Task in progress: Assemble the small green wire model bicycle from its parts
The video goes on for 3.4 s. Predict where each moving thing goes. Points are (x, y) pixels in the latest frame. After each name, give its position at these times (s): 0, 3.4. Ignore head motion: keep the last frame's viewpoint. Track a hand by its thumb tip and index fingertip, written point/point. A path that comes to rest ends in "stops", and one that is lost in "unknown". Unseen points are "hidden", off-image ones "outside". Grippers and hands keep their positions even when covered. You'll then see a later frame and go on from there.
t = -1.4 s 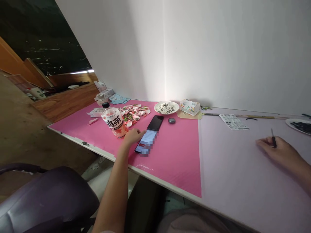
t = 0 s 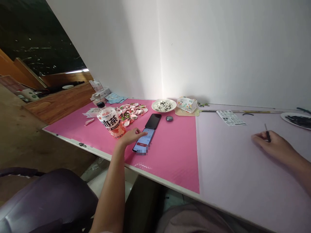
small black screwdriver: (268, 134) (251, 131)
right hand: (252, 136)/(261, 138) (243, 135)/(248, 136)

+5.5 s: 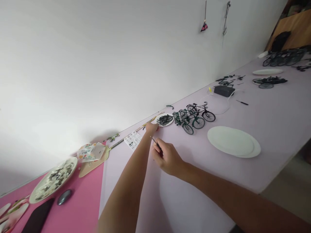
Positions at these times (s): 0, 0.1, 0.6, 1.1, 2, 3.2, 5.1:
small black screwdriver: (157, 146) (157, 146) (161, 137) (159, 137) (156, 147) stops
white oval plate: hidden (164, 121) (155, 137) (142, 160) (126, 179) (123, 179) (230, 138)
bunch of small model bicycle parts: hidden (164, 121) (154, 136) (144, 157) (135, 169) (137, 168) (139, 167)
right hand: (152, 152)/(162, 153) (153, 151)/(163, 152) (156, 143)/(164, 144) (157, 144)/(161, 144) (154, 156)/(159, 153) stops

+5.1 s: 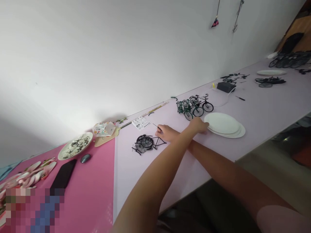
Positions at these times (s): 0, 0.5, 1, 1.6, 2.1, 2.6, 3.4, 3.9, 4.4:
small black screwdriver: (158, 128) (157, 129) (155, 129) (150, 138) (150, 136) (150, 136) (159, 124) (159, 126) (159, 128)
white oval plate: (222, 123) (227, 124) stops
left hand: (208, 127)/(206, 129) (216, 132)/(210, 126) (169, 152)/(171, 151) (146, 152)/(143, 137) (146, 152)/(146, 141) (147, 152)/(147, 142) (146, 151)/(143, 140) (145, 150)/(141, 139) (144, 149)/(139, 137)
right hand: (157, 135)/(161, 133) (156, 134)/(160, 134) (153, 139)/(155, 137) (151, 143)/(151, 143) (151, 143)/(153, 141) (150, 143)/(153, 141) (156, 132)/(161, 130) (158, 134)/(161, 131) (154, 142)/(160, 135)

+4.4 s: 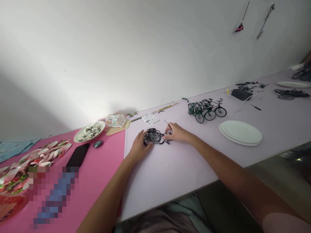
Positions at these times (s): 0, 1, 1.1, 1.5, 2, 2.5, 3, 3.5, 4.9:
small black screwdriver: (169, 125) (173, 122) (172, 122) (166, 127) (170, 124) (170, 124) (170, 124) (170, 124) (161, 129)
model bicycle frame: (166, 138) (171, 134) (170, 134) stops
spoked model bicycle wheel: (155, 137) (155, 137) (155, 137) (160, 139) (162, 141) (163, 140) stops
left hand: (152, 143)/(148, 131) (157, 148)/(156, 137) (158, 148)/(154, 134) (154, 144)/(151, 132) (154, 144)/(151, 134) (152, 143)/(152, 134) (153, 143)/(153, 135) (151, 138)/(151, 137) (159, 151)/(153, 133)
right hand: (163, 137)/(169, 132) (170, 128)/(174, 127) (167, 129)/(171, 128) (162, 139)/(165, 134) (166, 132)/(171, 129) (166, 130)/(172, 129) (166, 131)/(171, 129) (166, 130)/(170, 129) (159, 136)/(159, 133)

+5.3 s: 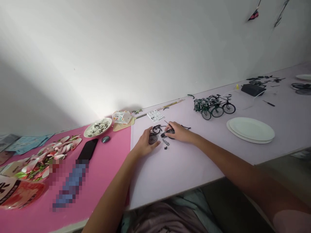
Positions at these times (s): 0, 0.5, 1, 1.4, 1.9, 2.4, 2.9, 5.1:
small black screwdriver: (170, 125) (183, 121) (169, 126) (174, 122) (176, 122) (182, 114) (174, 124) (177, 122)
spoked model bicycle wheel: (170, 132) (173, 134) (168, 135) (173, 134) (174, 134) (171, 124) (163, 129) (163, 129)
left hand: (159, 141)/(153, 127) (151, 135)/(149, 132) (162, 140)/(158, 129) (162, 142)/(159, 132) stops
right hand: (166, 133)/(169, 131) (178, 126)/(183, 125) (164, 141)/(168, 133) (169, 129)/(175, 127) (169, 136)/(175, 128) (170, 121)/(181, 120) (170, 136)/(171, 128) (169, 132)/(178, 129)

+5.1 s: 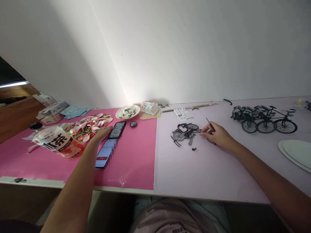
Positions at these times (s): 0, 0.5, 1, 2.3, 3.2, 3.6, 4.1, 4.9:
small black screwdriver: (210, 124) (210, 125) (212, 123) (199, 130) (200, 124) (195, 129) (202, 125) (205, 125)
right hand: (199, 133)/(208, 133) (198, 133)/(206, 133) (202, 127)/(212, 130) (191, 138)/(195, 133) (194, 131)/(196, 128) (190, 136)/(192, 132) (192, 133)/(199, 128) (194, 133)/(199, 128)

